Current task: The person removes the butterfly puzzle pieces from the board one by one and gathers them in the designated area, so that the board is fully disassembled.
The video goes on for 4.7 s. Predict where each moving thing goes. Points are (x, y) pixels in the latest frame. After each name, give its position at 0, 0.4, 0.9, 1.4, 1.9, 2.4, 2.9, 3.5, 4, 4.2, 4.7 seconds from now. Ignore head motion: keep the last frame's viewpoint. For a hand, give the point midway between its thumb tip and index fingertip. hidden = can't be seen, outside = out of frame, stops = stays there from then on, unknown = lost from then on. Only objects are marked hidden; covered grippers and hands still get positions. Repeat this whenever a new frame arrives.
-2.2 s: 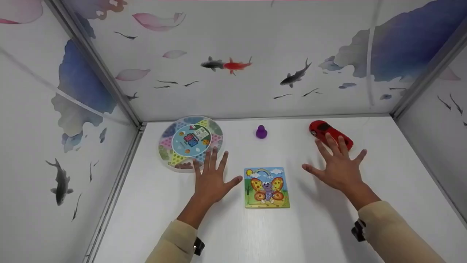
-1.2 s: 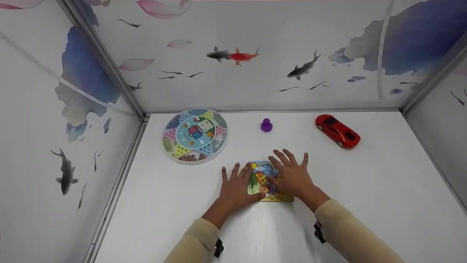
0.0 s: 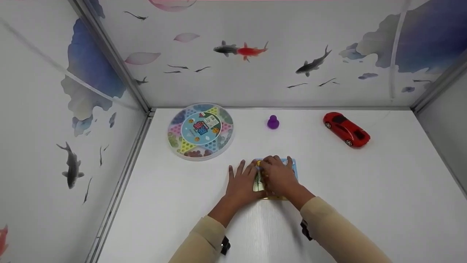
sun corner puzzle piece: (260, 164) (260, 164) (262, 164) (262, 165) (261, 165) (262, 166) (287, 163) (312, 163) stops
right hand: (264, 174) (264, 170) (264, 166) (263, 166) (261, 167) (263, 167) (287, 164) (312, 166) (313, 168) (313, 168) (309, 167)

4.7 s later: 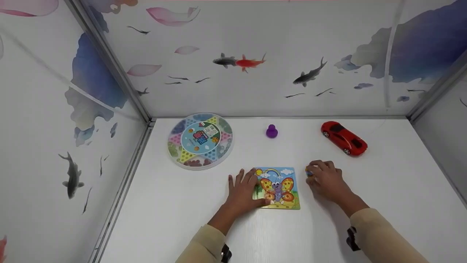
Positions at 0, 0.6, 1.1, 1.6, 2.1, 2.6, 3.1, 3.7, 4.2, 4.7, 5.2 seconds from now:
rainbow puzzle piece: (274, 174) (274, 174) (274, 174) (272, 174) (272, 173) (271, 173) (272, 172) (287, 172) (309, 171) (325, 171) (327, 173)
right hand: (308, 176) (282, 177) (274, 177) (273, 176) (273, 176) (273, 175) (273, 177) (288, 173) (311, 172) (327, 173) (328, 175)

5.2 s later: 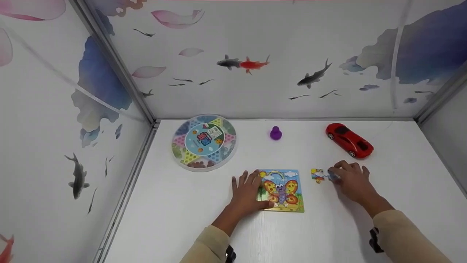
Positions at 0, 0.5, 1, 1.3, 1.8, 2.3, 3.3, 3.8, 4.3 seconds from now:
right hand: (333, 177) (333, 178) (323, 176) (304, 176) (290, 179) (289, 178) (288, 177) (288, 181) (288, 182)

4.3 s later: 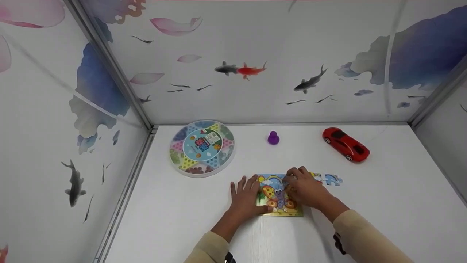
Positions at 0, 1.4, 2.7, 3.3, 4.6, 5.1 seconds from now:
cloud corner puzzle piece: (287, 180) (342, 178) (347, 179) hidden (349, 181) (349, 181)
right hand: (286, 187) (340, 184) (345, 187) (328, 182) (263, 194) (264, 193)

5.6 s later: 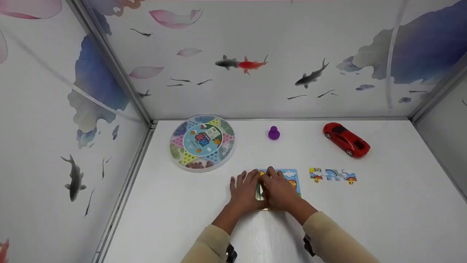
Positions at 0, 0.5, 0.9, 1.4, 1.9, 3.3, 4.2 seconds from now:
green and yellow wing puzzle piece: (261, 188) (261, 187) (261, 188) (262, 186) (288, 187) (316, 189) hidden
right hand: (264, 186) (265, 187) (263, 191) (265, 190) (288, 190) (317, 195) (303, 191)

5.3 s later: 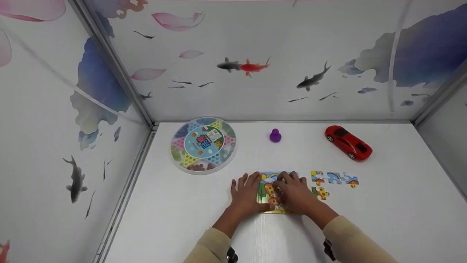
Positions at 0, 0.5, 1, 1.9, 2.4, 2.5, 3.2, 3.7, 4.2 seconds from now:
purple butterfly face puzzle piece: (279, 191) (279, 190) (278, 190) (278, 187) (291, 187) (298, 185) (331, 190) (336, 192) hidden
right hand: (277, 192) (278, 190) (277, 191) (278, 198) (289, 193) (294, 192) (328, 196) (334, 201) unknown

